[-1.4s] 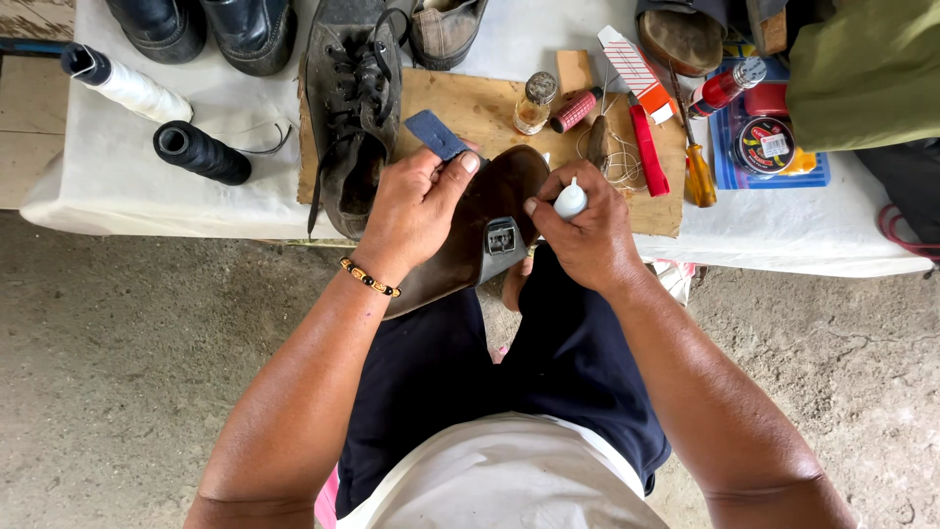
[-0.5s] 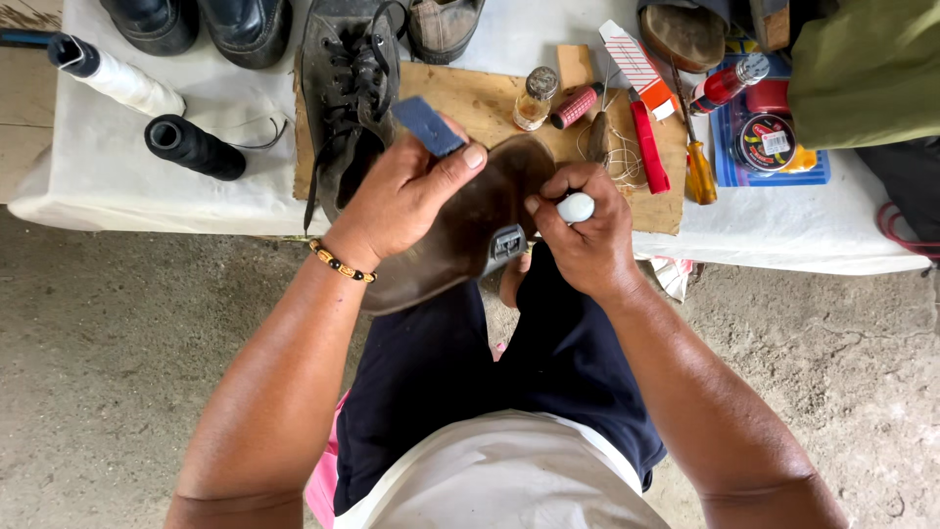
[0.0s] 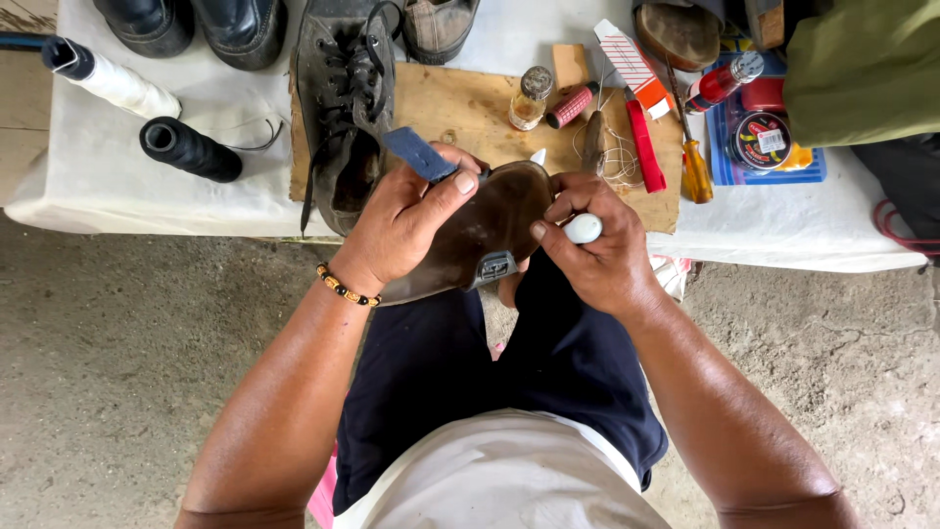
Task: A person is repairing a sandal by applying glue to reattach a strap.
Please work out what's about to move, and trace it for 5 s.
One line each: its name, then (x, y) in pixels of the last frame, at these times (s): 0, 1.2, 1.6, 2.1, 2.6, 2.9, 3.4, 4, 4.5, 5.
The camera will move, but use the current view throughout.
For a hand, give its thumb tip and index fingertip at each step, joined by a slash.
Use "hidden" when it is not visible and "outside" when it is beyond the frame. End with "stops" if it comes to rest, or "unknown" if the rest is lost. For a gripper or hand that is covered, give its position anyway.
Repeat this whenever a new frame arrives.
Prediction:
brown sandal with blue buckle strap: (463, 240) (462, 256) (459, 270) (455, 272) (448, 269) (440, 263) (444, 256) stops
small white glue bottle: (582, 229) (583, 194) (545, 205) (536, 204) (525, 199) (519, 198) (516, 185) (514, 181) (513, 184) (559, 185)
left hand: (469, 179)/(474, 173) (452, 230)/(478, 206) (463, 240)/(486, 227) (455, 240)/(477, 233) (445, 221)/(463, 238) (446, 199)/(407, 244) (456, 165)/(421, 210) (458, 160)/(418, 201) (458, 160)/(416, 201) (453, 159)/(437, 215)
right hand: (538, 221)/(556, 214) (566, 212)/(556, 173) (553, 212)/(535, 179) (566, 184)/(522, 178) (552, 177)/(514, 176) (546, 178)/(507, 175) (546, 174)/(511, 165) (540, 164)/(516, 165) (545, 165)/(516, 165) (547, 206)/(538, 167)

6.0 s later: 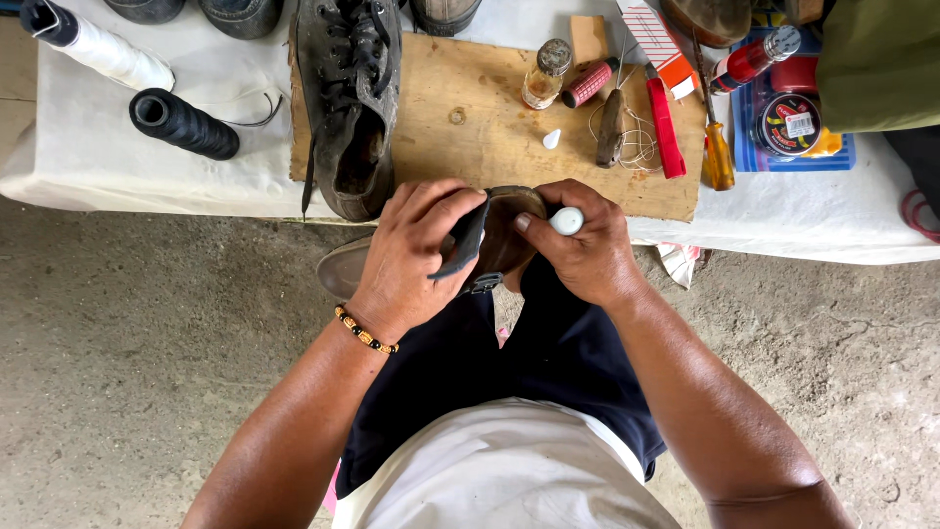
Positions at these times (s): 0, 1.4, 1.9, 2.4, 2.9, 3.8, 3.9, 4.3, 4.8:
left hand: (478, 234)/(488, 199) (449, 262)/(479, 205) (449, 261)/(478, 207) (451, 263)/(478, 205) (449, 262)/(478, 206) (452, 254)/(475, 203) (454, 252)/(475, 201) (456, 242)/(470, 192) (468, 279)/(449, 251)

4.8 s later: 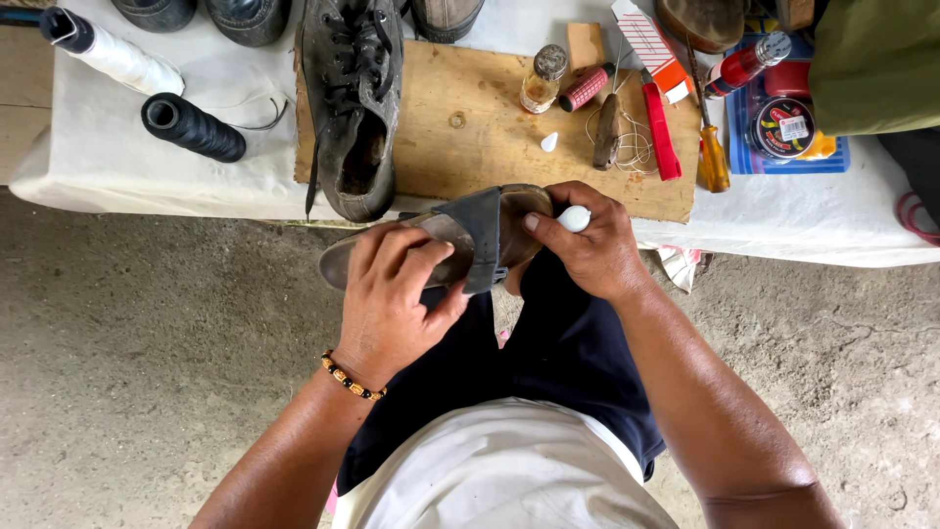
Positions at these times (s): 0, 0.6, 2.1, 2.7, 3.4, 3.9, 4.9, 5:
brown sandal with blue buckle strap: (452, 244) (471, 241) (506, 266) (506, 246) (490, 224) stops
small white glue bottle: (574, 219) (607, 174) (583, 234) (623, 213) (555, 196) (528, 187) stops
left hand: (469, 278)/(450, 250) (455, 233)/(468, 159) (488, 226)/(493, 200) (482, 178)/(481, 170) (474, 147)/(471, 157) (474, 146)/(469, 159) (470, 141)/(468, 154) (467, 139)/(467, 151)
right hand: (527, 218)/(538, 206) (529, 191)/(542, 150) (539, 248)/(540, 214) (580, 210)/(601, 185) (549, 211)/(546, 167) (530, 198)/(526, 167) (536, 196)/(524, 171) (540, 197)/(528, 172)

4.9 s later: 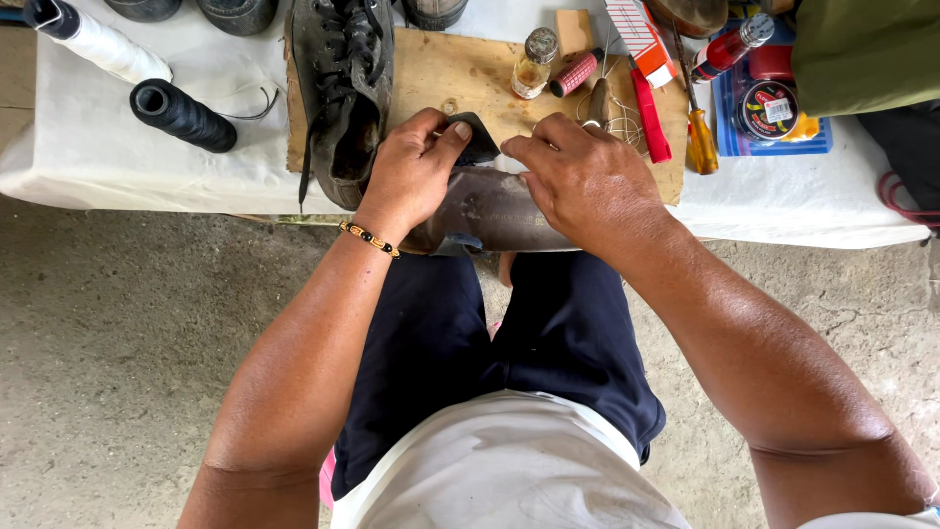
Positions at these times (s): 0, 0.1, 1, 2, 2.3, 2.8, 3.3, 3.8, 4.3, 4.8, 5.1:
brown sandal with blue buckle strap: (479, 210) (480, 210) (485, 210) (484, 209) (481, 210) (486, 210) (502, 218) (496, 235) (491, 234) (490, 233) (497, 236)
small white glue bottle: (514, 163) (517, 165) (536, 168) (531, 164) (510, 161) (564, 166) (588, 152) (509, 133) (488, 121) stops
left hand: (460, 126)/(459, 140) (457, 124)/(457, 137) (457, 125)/(456, 141) (454, 124)/(456, 138) (459, 125)/(458, 138) (463, 131)/(463, 125) (468, 197)/(492, 167) (476, 230)/(488, 192) (473, 229)/(484, 191) (468, 234)/(482, 190) (473, 238)/(490, 190)
right hand: (527, 177)/(514, 153) (531, 178)/(519, 153) (552, 181)/(539, 161) (548, 177)/(537, 159) (526, 172)/(515, 156) (555, 185)/(553, 150) (573, 177)/(584, 137) (502, 149)/(527, 114) (484, 139)/(498, 105) (521, 151)/(528, 105) (515, 224)/(517, 182)

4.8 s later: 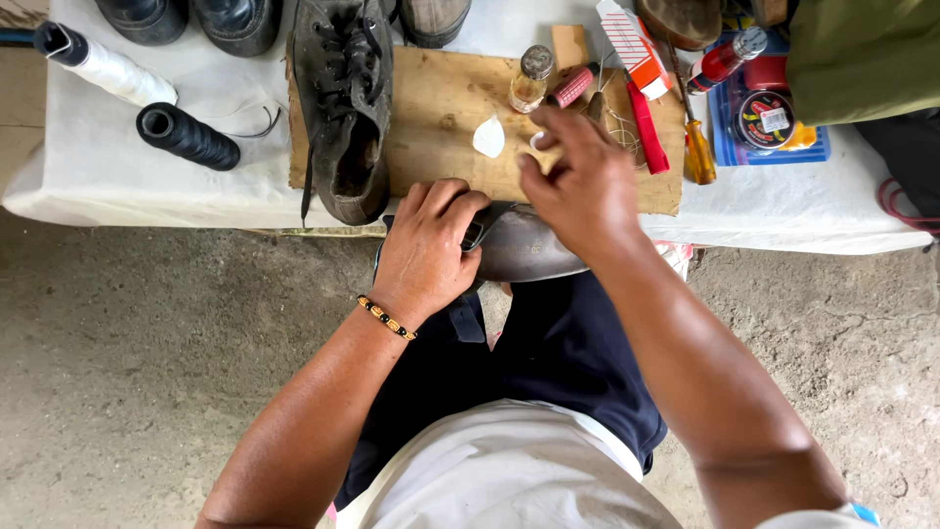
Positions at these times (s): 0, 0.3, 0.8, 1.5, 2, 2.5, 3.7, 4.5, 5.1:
brown sandal with blue buckle strap: (492, 244) (499, 248) (504, 256) (510, 262) stops
left hand: (470, 245)/(483, 202) (475, 249)/(491, 203) (484, 249)/(495, 215) (503, 275)/(505, 231) (510, 268)/(501, 231) (509, 271)/(500, 231) (503, 288)/(504, 239) (507, 287)/(504, 249) (510, 289)/(506, 250)
right hand: (521, 163)/(527, 118) (517, 235)/(518, 194) (513, 226)/(508, 211) (516, 234)/(513, 227) (518, 235)/(515, 225) (519, 235)/(514, 228) (519, 225)/(513, 218) (511, 241)/(507, 232) (511, 242)/(506, 230)

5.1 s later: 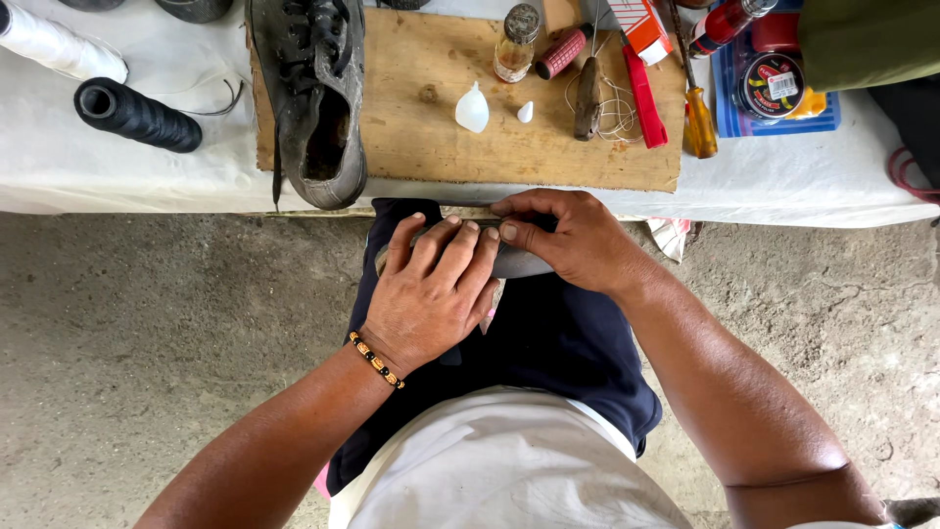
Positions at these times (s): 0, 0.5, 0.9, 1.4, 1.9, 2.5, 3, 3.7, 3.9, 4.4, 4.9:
brown sandal with blue buckle strap: (499, 250) (498, 250) (499, 250) (499, 250) (500, 247) (495, 238) (507, 241) (510, 239) (515, 237) (510, 231) (511, 229)
left hand: (498, 276)/(494, 235) (499, 274)/(494, 233) (499, 273)/(494, 232) (496, 270)/(496, 230) (499, 270)/(497, 228) (475, 253)/(444, 164) (396, 167)/(424, 139) (408, 166)/(428, 149) (415, 171)/(427, 151) (399, 164)/(437, 143) (407, 185)/(431, 150)

